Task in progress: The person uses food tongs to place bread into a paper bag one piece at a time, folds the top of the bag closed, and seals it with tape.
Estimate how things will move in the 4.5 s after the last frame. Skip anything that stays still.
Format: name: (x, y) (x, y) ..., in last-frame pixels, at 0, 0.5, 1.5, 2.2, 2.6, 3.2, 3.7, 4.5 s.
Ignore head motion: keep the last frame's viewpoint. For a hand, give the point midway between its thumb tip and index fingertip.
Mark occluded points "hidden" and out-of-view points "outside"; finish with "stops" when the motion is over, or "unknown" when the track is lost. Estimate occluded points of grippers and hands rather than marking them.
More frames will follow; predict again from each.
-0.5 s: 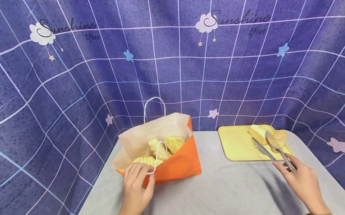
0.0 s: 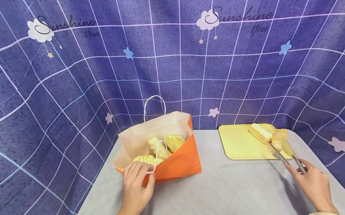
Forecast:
metal food tongs: (287, 155) (291, 157) (287, 154) (288, 152) (289, 152) (290, 150) (282, 144) (257, 138)
oval golden bread roll: (279, 139) (279, 139) (279, 139) (279, 137) (279, 137) (279, 133) (268, 122) (236, 113)
right hand: (289, 164) (294, 165) (286, 163) (288, 162) (290, 163) (292, 159) (282, 152) (258, 145)

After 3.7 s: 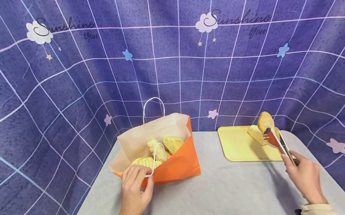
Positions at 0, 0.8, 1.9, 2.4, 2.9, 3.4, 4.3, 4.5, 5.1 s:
metal food tongs: (280, 145) (256, 139) (212, 135) (201, 135) (196, 137) (195, 139) (204, 138) (208, 138) (224, 138)
oval golden bread roll: (266, 124) (235, 114) (182, 114) (172, 116) (168, 119) (169, 124) (173, 144) stops
right hand: (280, 153) (256, 147) (214, 141) (203, 141) (198, 142) (197, 145) (204, 143) (208, 143) (223, 144)

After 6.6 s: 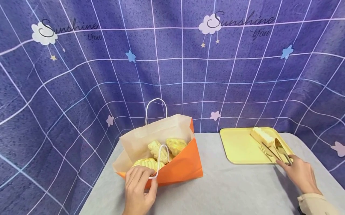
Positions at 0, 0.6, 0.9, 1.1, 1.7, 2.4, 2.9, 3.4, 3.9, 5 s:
metal food tongs: (278, 152) (272, 148) (271, 147) (271, 147) (270, 149) (262, 146) (249, 142) (239, 141) (228, 142) (194, 140)
cream-topped rectangular bread: (263, 137) (263, 137) (263, 137) (261, 137) (262, 137) (251, 133) (234, 124) (219, 121) (205, 121) (171, 123)
right hand: (279, 159) (274, 154) (272, 152) (273, 152) (272, 155) (262, 152) (249, 149) (240, 148) (231, 150) (198, 146)

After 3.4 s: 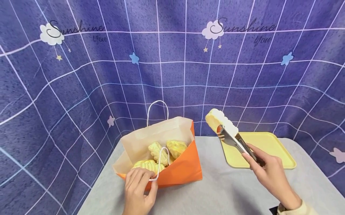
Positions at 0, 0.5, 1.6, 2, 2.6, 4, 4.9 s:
metal food tongs: (239, 144) (229, 145) (196, 141) (192, 142) (191, 142) (217, 146) hidden
cream-topped rectangular bread: (221, 123) (207, 122) (174, 124) (171, 126) (169, 133) (167, 159) (167, 159)
right hand: (241, 151) (232, 153) (199, 148) (195, 148) (194, 150) (220, 152) unknown

